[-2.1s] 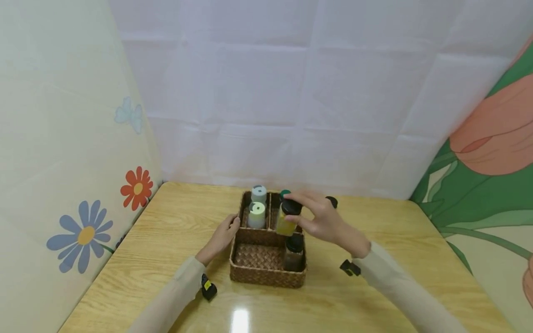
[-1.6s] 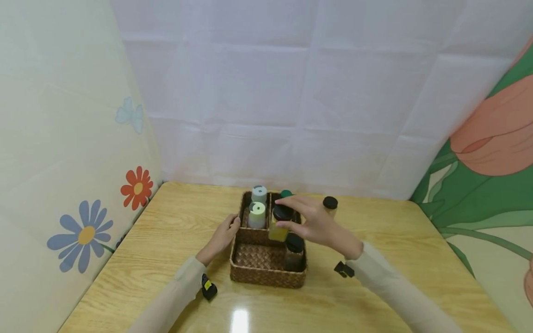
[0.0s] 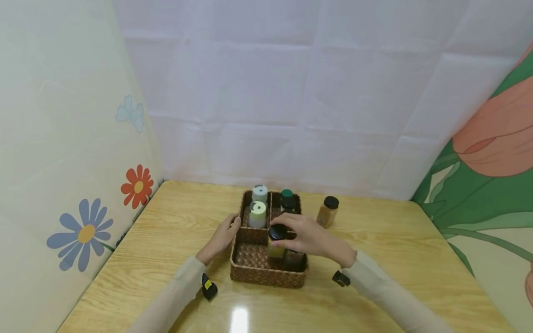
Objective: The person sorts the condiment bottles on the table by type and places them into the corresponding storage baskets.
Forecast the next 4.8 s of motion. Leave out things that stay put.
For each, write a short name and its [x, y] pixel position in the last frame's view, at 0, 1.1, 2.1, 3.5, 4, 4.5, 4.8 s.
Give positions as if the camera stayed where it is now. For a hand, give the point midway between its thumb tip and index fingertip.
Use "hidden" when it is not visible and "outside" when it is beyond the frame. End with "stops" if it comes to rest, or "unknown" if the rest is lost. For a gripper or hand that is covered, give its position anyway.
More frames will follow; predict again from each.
right hand: [281, 237] [278, 244] [278, 245] [281, 237] [291, 229] [305, 216] [314, 210]

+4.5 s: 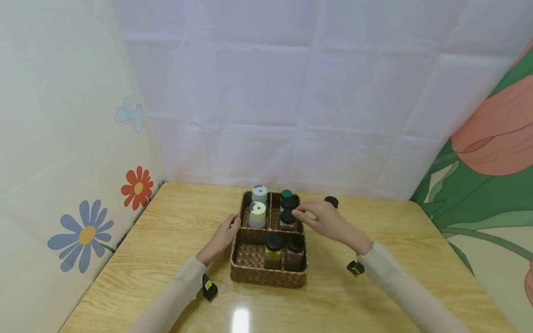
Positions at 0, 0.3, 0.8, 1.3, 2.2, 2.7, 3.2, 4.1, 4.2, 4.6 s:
black-lidded jar of tan powder: [331, 203] [331, 203] [331, 203] [326, 214] [326, 215] [325, 215] [325, 215] [323, 212] [322, 210] [320, 208]
right hand: [304, 216] [313, 210] [331, 202] [338, 204] [334, 204] [334, 205] [335, 206] [333, 201] [332, 199] [330, 195]

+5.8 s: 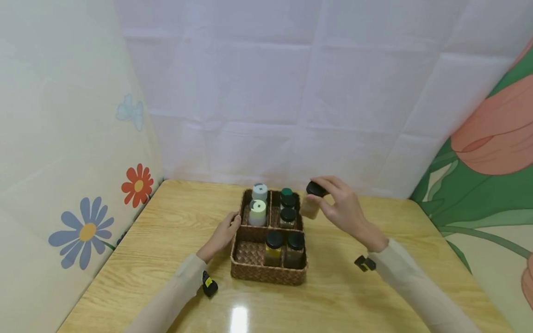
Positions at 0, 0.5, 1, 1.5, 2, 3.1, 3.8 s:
black-lidded jar of tan powder: [312, 201] [300, 207] [286, 216] [272, 219] [260, 226] [255, 243] [254, 247]
right hand: [319, 189] [307, 195] [291, 203] [276, 210] [266, 220] [259, 240] [258, 245]

